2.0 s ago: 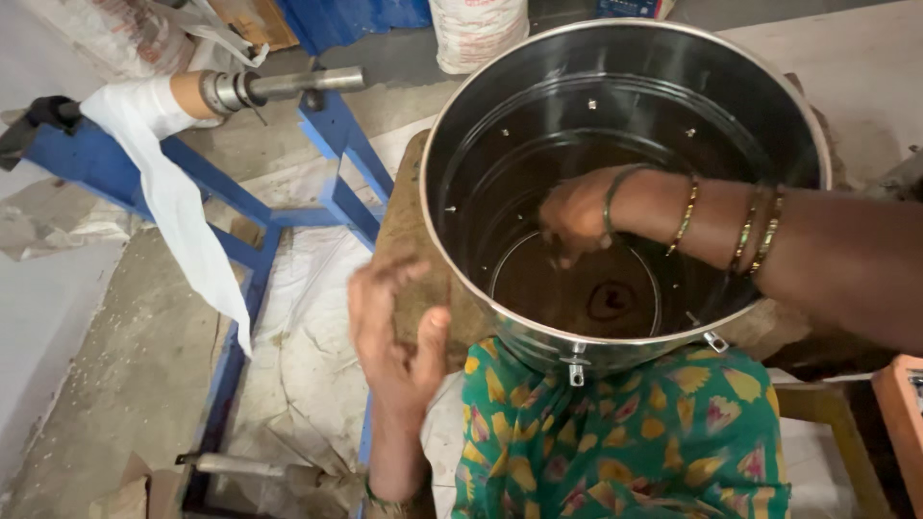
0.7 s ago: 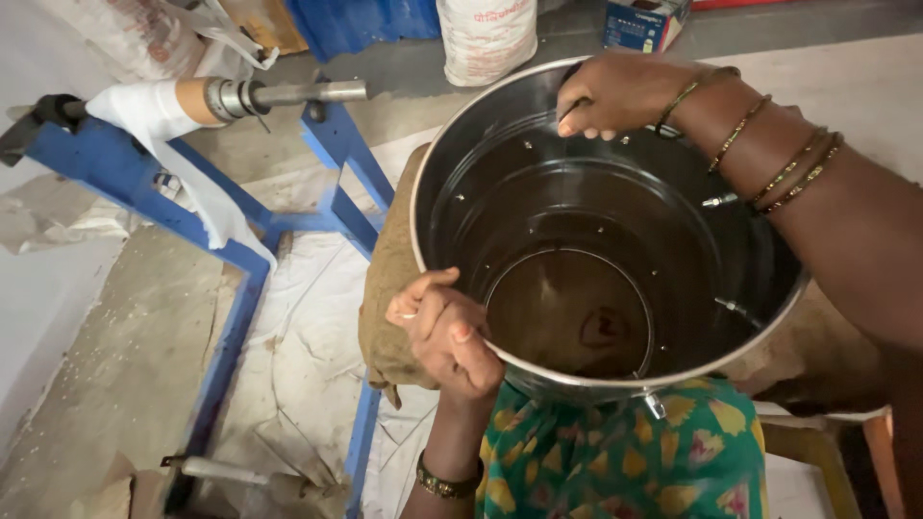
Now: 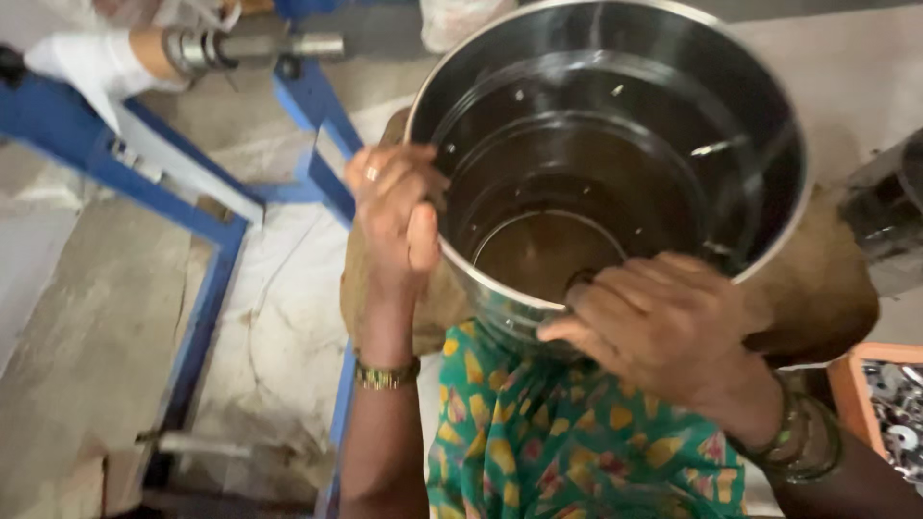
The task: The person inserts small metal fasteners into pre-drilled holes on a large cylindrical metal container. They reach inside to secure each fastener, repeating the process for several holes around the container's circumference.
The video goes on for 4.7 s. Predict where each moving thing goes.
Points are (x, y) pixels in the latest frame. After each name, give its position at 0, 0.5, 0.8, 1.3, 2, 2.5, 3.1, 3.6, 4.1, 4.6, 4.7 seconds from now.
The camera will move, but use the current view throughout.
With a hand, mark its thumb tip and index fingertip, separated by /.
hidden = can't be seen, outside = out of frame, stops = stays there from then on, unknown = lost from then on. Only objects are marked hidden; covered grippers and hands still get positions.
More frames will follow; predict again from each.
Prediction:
large steel cylindrical container: (606, 173) (594, 181) (578, 188) (616, 155) (587, 166) (570, 166) (564, 159) (700, 211) stops
metal bolt with cylindrical head: hidden hidden hidden hidden hidden hidden hidden (867, 470) (744, 431) (689, 383) (687, 379)
left hand: (437, 204)/(438, 207) (467, 247)/(460, 253) (502, 279)/(500, 291) (478, 261)/(462, 256) (395, 251)/(395, 237) (365, 249)/(369, 206) (356, 241)/(361, 224) (505, 343)/(491, 312) (757, 454)/(761, 418) (693, 401)/(693, 383) (691, 396)/(691, 378)
right hand: (540, 342)/(586, 302) (697, 267)/(706, 270) (769, 232)/(744, 242) (737, 233)/(725, 199) outside (865, 505)/(872, 487) (858, 494)/(857, 499) (868, 485)/(844, 489) (732, 451)/(718, 441) (810, 457)/(795, 436) (863, 475)/(853, 457)

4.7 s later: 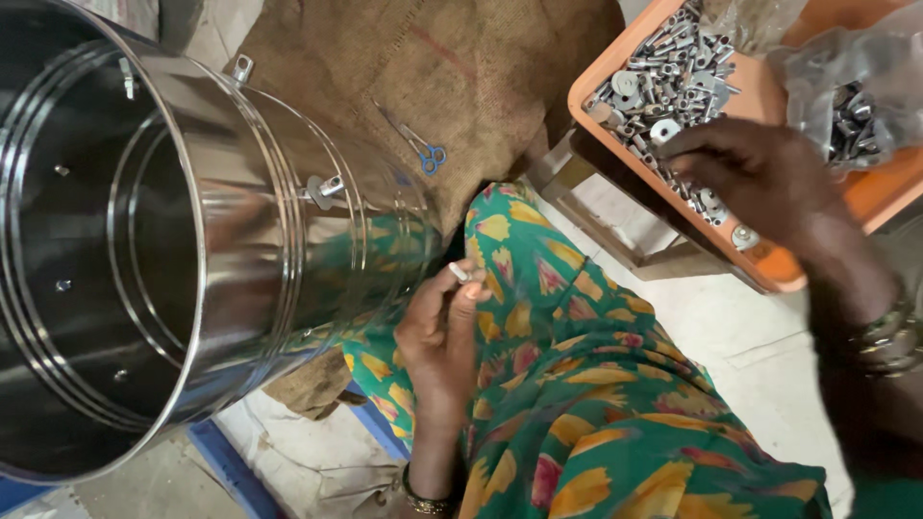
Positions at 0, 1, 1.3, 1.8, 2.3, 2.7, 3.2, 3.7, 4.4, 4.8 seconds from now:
metal bolt with cylindrical head: (460, 272) (513, 266) (537, 272) (537, 286) (526, 289) (517, 280) (489, 276) (488, 276) (412, 352) (366, 347)
flat metal washer: hidden (662, 185) (582, 247) (564, 275) (527, 289) (513, 284) (485, 280) (484, 280) (413, 346) (362, 344)
left hand: (472, 286)/(467, 264) (507, 286)/(505, 249) (524, 290)/(525, 258) (524, 303)/(528, 275) (519, 305)/(514, 259) (504, 301)/(498, 267) (481, 295)/(469, 266) (477, 297)/(465, 267) (414, 376)/(396, 348) (376, 370)/(367, 351)
right hand: (680, 172)/(664, 160) (685, 181)/(673, 167) (605, 241)/(588, 225) (576, 267)/(560, 260) (543, 288)/(526, 274) (651, 189)/(639, 174) (729, 178)/(714, 186) (723, 185)/(731, 181) (666, 169)/(676, 164) (668, 170)/(675, 162)

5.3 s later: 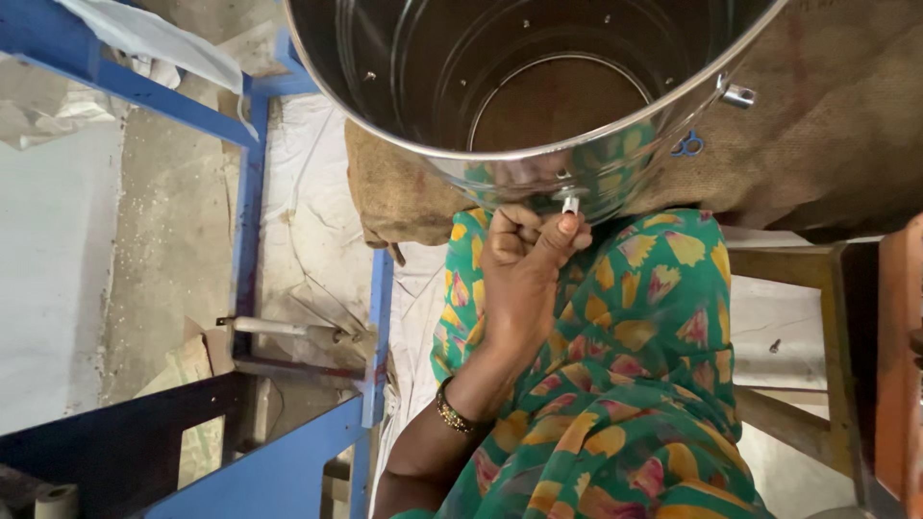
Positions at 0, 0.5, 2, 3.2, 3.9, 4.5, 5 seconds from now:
metal bolt with cylindrical head: (571, 206) (575, 188) (524, 220) (515, 224) (527, 228) stops
flat metal washer: (570, 195) (571, 179) (523, 211) hidden hidden hidden hidden
left hand: (563, 219)/(538, 219) (574, 208)/(596, 218) (522, 238)/(536, 241) (518, 230)/(516, 257) (532, 237)/(526, 264) (525, 234)/(526, 256) (531, 235)/(530, 257)
right hand: (861, 329)/(868, 325) (852, 257)/(849, 242) (473, 72)/(472, 66) (492, 186)/(484, 207) (491, 182)/(486, 205) (479, 195)/(493, 202) (490, 183)/(482, 204)

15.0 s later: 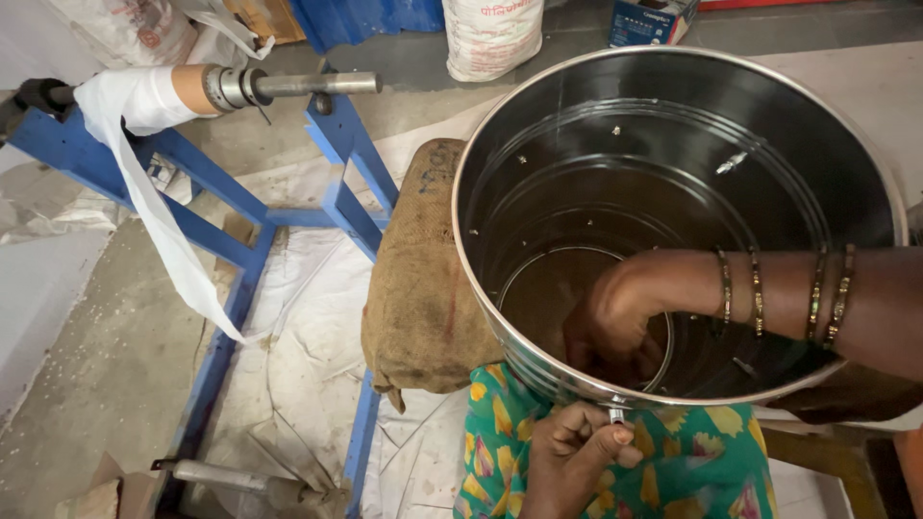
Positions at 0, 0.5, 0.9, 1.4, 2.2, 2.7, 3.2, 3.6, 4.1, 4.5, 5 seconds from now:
metal bolt with cylindrical head: (617, 415) (617, 416) (616, 411) (615, 411) (616, 411) (616, 411) (618, 410) (636, 428) (636, 428) (618, 414) (616, 409)
left hand: (622, 426)/(622, 434) (623, 426)/(619, 439) (624, 419)/(615, 437) (621, 423)/(617, 438) (621, 424)/(620, 435) (620, 423)/(617, 434) (621, 423)/(615, 439) (526, 385)/(534, 396) (528, 376)/(516, 355) (605, 407)/(620, 424) (622, 417)/(637, 428)
right hand: (617, 380)/(606, 391) (605, 385)/(620, 380) (602, 384)/(614, 379) (606, 385)/(612, 378) (609, 388)/(607, 377) (607, 388)/(601, 374) (603, 380)/(590, 363) (594, 327)/(581, 300) (588, 313)/(583, 301) (612, 388)/(601, 373) (608, 382)/(601, 368)

